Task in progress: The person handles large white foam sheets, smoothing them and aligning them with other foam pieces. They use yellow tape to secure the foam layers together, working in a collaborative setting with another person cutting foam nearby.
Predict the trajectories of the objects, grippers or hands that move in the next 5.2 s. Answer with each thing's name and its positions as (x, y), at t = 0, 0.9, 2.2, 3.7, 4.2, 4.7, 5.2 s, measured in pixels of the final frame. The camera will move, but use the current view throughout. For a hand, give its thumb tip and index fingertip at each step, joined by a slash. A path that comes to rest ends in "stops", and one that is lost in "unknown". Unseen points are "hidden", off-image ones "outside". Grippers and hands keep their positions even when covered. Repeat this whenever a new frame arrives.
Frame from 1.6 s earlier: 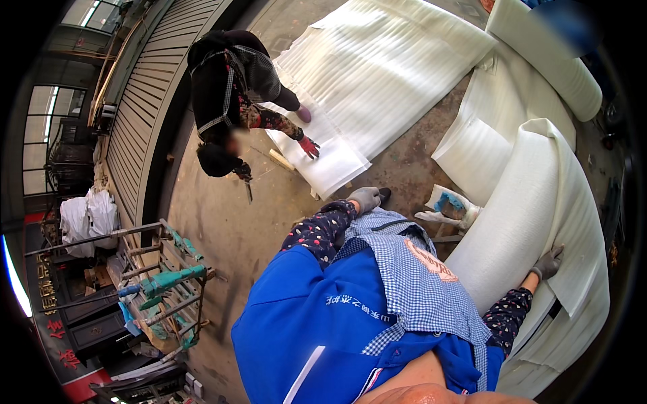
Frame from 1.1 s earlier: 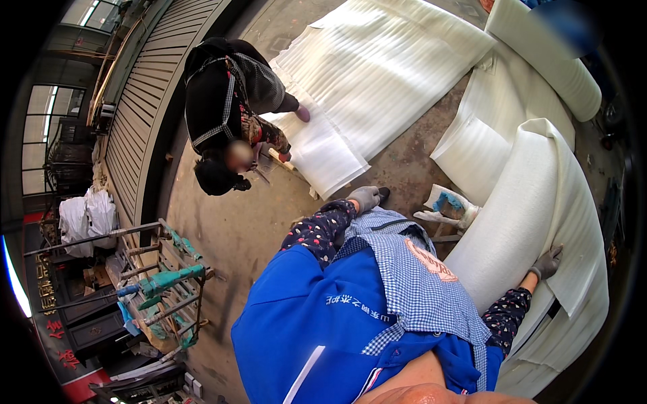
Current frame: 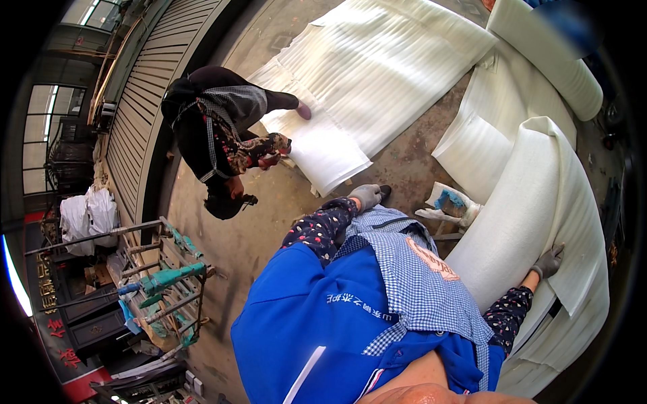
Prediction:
left hand: (380, 195)/(379, 193) (380, 195)/(378, 193) (381, 196)/(379, 194) (375, 196)/(374, 195) (320, 190)/(306, 185) (305, 164)/(286, 154) (293, 150)/(271, 136)

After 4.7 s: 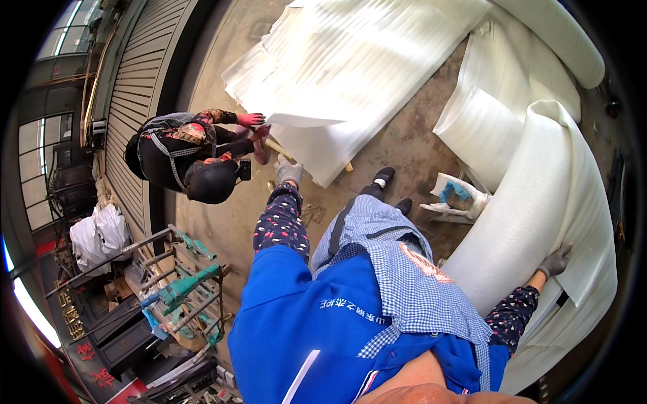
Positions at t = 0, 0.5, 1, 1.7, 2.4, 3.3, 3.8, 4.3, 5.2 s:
cut white foam strip: (283, 101) (283, 101) (283, 101) (283, 101) (283, 101) (283, 101) (283, 101) (561, 279) (511, 337)
white foam end-wrap sheet: (586, 207) (586, 207) (586, 207) (586, 207) (586, 207) (579, 225) (587, 252) (586, 233) (580, 194)
left hand: (301, 163)/(279, 155) (286, 151)/(261, 140) (292, 154)/(269, 142) (300, 153)/(278, 142) (295, 146)/(271, 136) (542, 219)/(561, 216) (539, 215)/(546, 210) (558, 187)/(570, 192) (557, 202)/(557, 188)
right hand: (570, 243)/(565, 243) (568, 244)/(565, 243) (568, 239)/(564, 239) (565, 229)/(565, 228) (566, 227)/(564, 226) (560, 216)/(554, 216) (578, 257)/(578, 234) (530, 360)/(530, 353) (535, 305)/(551, 308)

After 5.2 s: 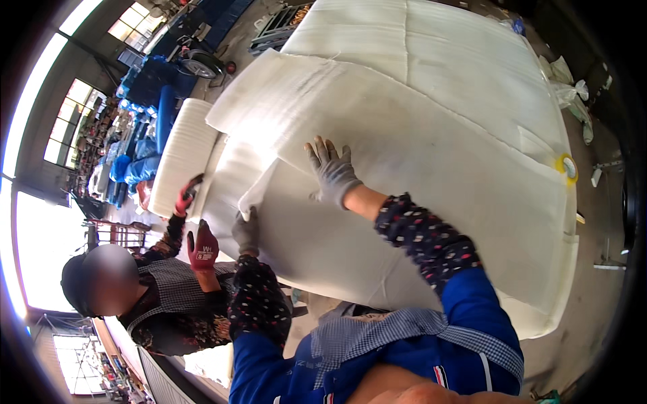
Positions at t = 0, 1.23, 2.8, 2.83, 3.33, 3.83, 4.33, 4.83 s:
cut white foam strip: (394, 172) (371, 187) (338, 178) (338, 179) (343, 173) (349, 174) (378, 168) (379, 140)
white foam end-wrap sheet: (241, 177) (226, 141) (226, 151) (225, 152) (225, 156) (226, 159) stops
left hand: (252, 209)/(248, 208) (235, 201)/(242, 198) (239, 220)/(239, 212) (238, 219)/(239, 212) (237, 222)/(238, 218) (237, 217)/(240, 216) stops
right hand: (333, 182)/(335, 143) (327, 147)/(331, 129) (363, 149)/(349, 115) (364, 152)/(348, 118) (382, 129)/(365, 123) (336, 159)/(325, 136) (304, 216)/(290, 200) (315, 119)/(307, 116)

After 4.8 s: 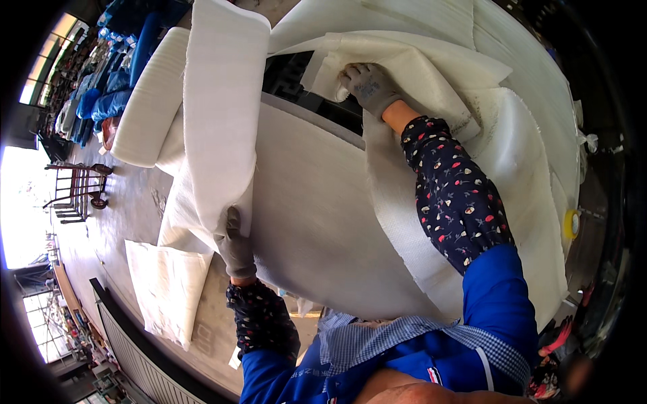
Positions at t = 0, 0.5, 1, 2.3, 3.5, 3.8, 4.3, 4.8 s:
cut white foam strip: (460, 151) (470, 180) (416, 184) (425, 200) (439, 233) (444, 232) (454, 225) (452, 229)
white foam end-wrap sheet: (222, 116) (213, 102) (228, 119) (269, 104) (265, 105) (265, 105) (270, 102) (272, 104)
left hand: (229, 209)/(230, 200) (219, 201)/(215, 189) (236, 207)/(239, 198) (267, 189)/(268, 188) (252, 183)/(251, 179) (251, 184)/(251, 181) (254, 181)/(254, 178) (255, 187)/(256, 184)
right hand: (355, 85)/(343, 76) (313, 114)/(308, 113) (325, 127)/(314, 121) (318, 137)/(319, 126) (467, 181)/(465, 172) (468, 181)/(468, 175) (473, 181)/(470, 170) (475, 166)/(476, 152)

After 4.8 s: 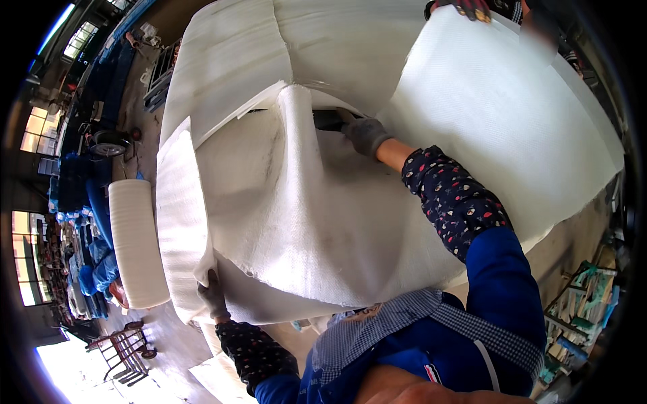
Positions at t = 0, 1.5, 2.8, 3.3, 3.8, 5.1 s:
cut white foam strip: (374, 197) (362, 140) (336, 169) (340, 176) (377, 174) (356, 169)
white foam end-wrap sheet: (183, 212) (184, 215) (162, 225) (160, 228) (174, 243) hidden
left hand: (209, 270)/(211, 268) (215, 278)/(218, 278) (197, 290)/(191, 285) (200, 300)/(198, 292) (201, 289)/(202, 283) unknown
right hand: (349, 134)/(343, 121) (304, 111)/(302, 104) (259, 105)/(257, 91) (288, 240)/(264, 202) (394, 150)/(405, 127) (429, 96)/(441, 93)

